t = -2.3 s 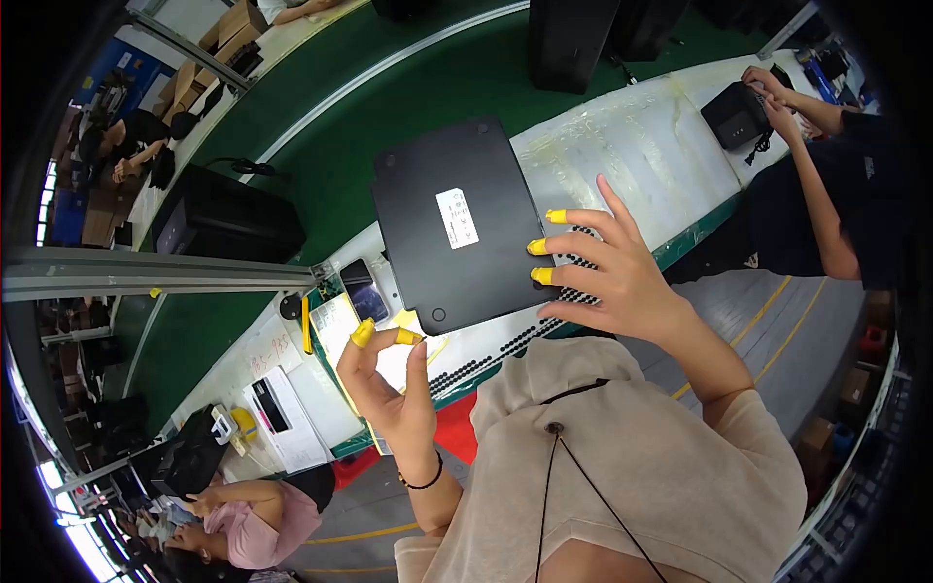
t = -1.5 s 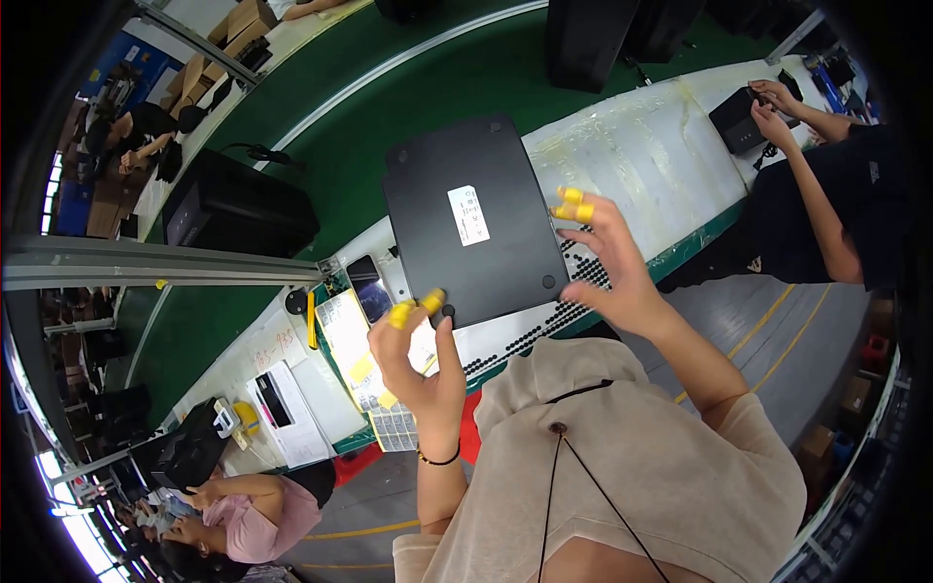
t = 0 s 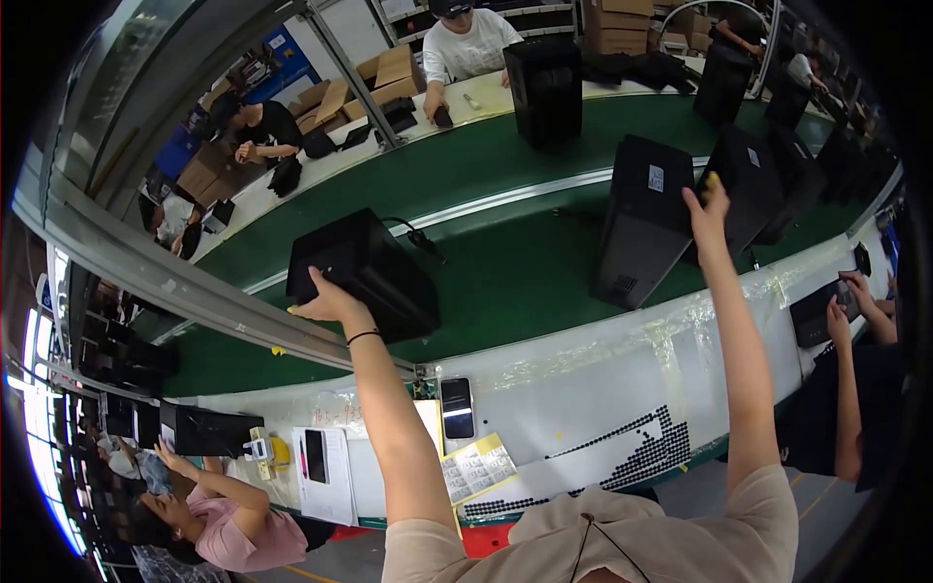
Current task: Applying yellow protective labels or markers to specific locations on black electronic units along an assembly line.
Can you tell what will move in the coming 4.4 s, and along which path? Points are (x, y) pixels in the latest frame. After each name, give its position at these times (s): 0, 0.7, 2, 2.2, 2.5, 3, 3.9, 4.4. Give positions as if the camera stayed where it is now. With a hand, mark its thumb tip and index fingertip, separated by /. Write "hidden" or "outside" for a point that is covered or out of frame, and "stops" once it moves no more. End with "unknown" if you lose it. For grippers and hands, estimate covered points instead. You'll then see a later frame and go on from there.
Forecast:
black electronic unit: (641, 222) (670, 222) stops
black electronic unit: (364, 277) (477, 304) (588, 354) (583, 385) stops
yellow-backed label sheet: (477, 468) (477, 468) (464, 465) (467, 467) (503, 505) (555, 552) (548, 500) (522, 500)
left hand: (312, 268)/(295, 306) (425, 327)/(400, 310) (432, 482)/(414, 483) (437, 487)/(429, 488) (490, 529)/(482, 526) (530, 531)/(533, 533) (514, 490)/(505, 507) (477, 482)/(478, 496)
right hand: (691, 187)/(713, 172) (526, 278)/(509, 296) (671, 356)/(666, 346) (693, 351)/(691, 345) (610, 492)/(607, 488) (565, 526)/(554, 531) (593, 371)/(594, 329) (595, 374)/(595, 337)

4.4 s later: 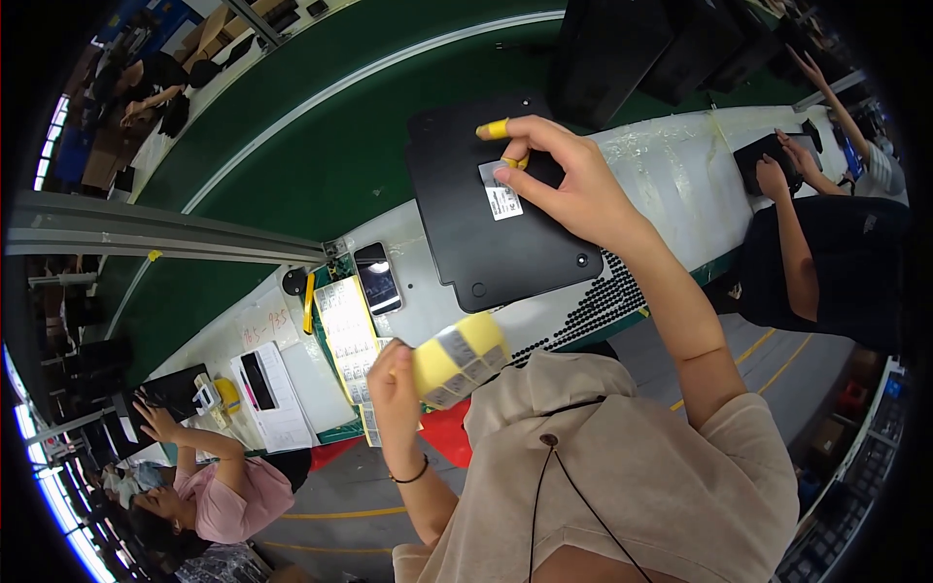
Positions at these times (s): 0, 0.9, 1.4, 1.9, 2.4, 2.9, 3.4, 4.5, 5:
yellow-backed label sheet: (456, 360) (426, 374) stops
left hand: (403, 350)/(412, 369) (480, 374)/(480, 366) (479, 368)/(476, 364) (444, 321)/(443, 324) (390, 230)/(384, 228) (413, 125)/(403, 132) (418, 168)/(415, 156) (463, 305)/(419, 275) (459, 310)/(455, 294)
right hand: (505, 175)/(495, 128) (598, 300)/(591, 292) (588, 270)/(588, 266) (521, 92)/(528, 80) (536, 109)/(537, 98) (514, 97)/(518, 76) (531, 113)/(538, 94) (571, 292)/(581, 268) (557, 293)/(569, 250)

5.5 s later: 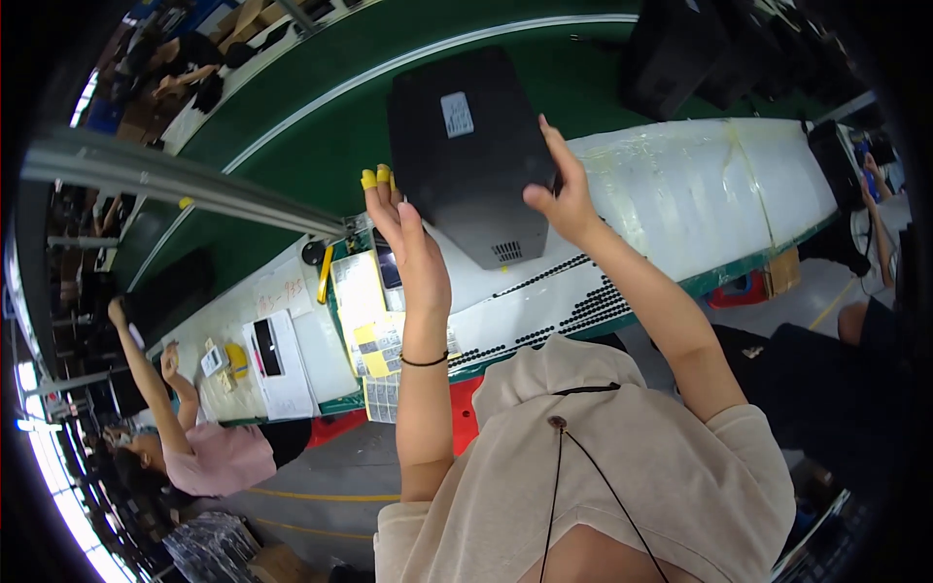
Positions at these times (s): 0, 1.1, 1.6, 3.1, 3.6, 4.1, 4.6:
black electronic unit: (471, 153) (481, 200) (479, 192) stops
left hand: (400, 205)/(374, 178) (365, 253)/(359, 246) (368, 245)/(362, 239) (470, 261)/(431, 233) (481, 258)/(449, 236) (483, 260)/(454, 237) (478, 254)/(443, 243)
right hand: (515, 196)/(529, 123) (518, 138)/(534, 125) (560, 210)/(564, 202) (482, 264)/(484, 243) (496, 260)/(497, 245) (496, 268)/(499, 252) (522, 219)/(525, 210)

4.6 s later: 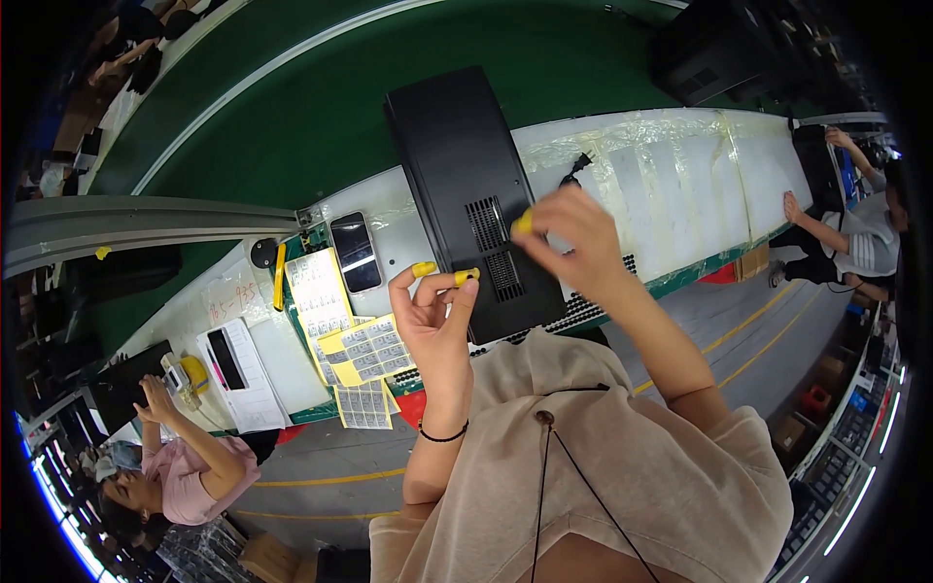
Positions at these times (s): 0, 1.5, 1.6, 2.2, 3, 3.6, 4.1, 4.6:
left hand: (473, 284)/(430, 269) (483, 297)/(443, 273) (485, 300)/(445, 274) (497, 314)/(480, 293) (473, 302)/(454, 285) (458, 306)/(440, 289) (463, 294)/(434, 279) (462, 288)/(435, 270)
right hand: (526, 239)/(532, 230) (518, 189)/(524, 165) (518, 190)/(523, 165) (513, 316)/(518, 303) (563, 310)/(572, 301) (560, 310)/(565, 303) (553, 305)/(556, 252) (552, 306)/(552, 254)

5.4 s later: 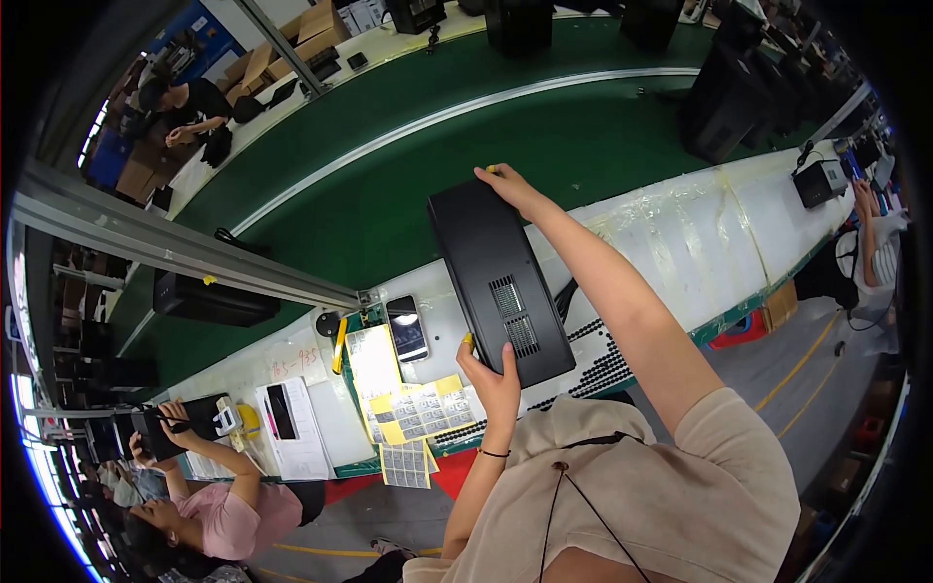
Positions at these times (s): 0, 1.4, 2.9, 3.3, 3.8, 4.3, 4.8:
black electronic unit: (500, 280) (571, 254) (543, 280) stops
left hand: (505, 347)/(469, 339) (525, 286)/(536, 294) (376, 324)/(374, 316) (380, 322)/(380, 317) (374, 323)/(375, 316) (389, 320)/(382, 316) (478, 340)/(464, 329)
right hand: (477, 169)/(488, 174) (613, 226)/(619, 227) (602, 253)/(597, 243) (599, 256)/(596, 245) (598, 257)/(595, 248) (582, 256)/(580, 245) (493, 344)/(498, 329)

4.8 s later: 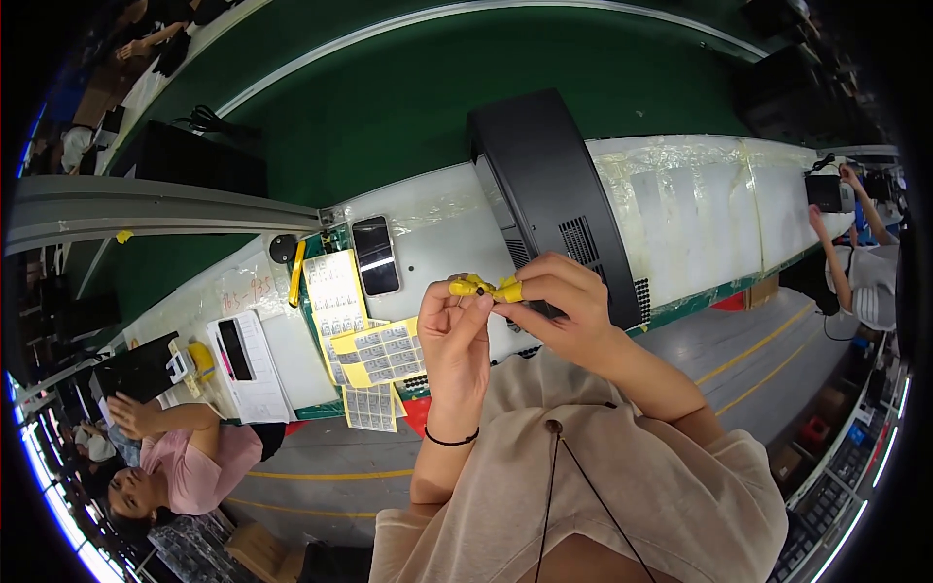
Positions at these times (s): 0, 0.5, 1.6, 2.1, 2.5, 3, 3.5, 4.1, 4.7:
left hand: (480, 303)/(463, 286) (513, 296)/(497, 285) unknown
right hand: (501, 312)/(510, 295) (528, 303)/(540, 291) (544, 227)/(544, 216) (541, 225)/(505, 142) (537, 325)/(528, 284) (562, 334)/(570, 324) (577, 328)/(582, 320) (576, 329)/(579, 323) (571, 318)/(548, 246)

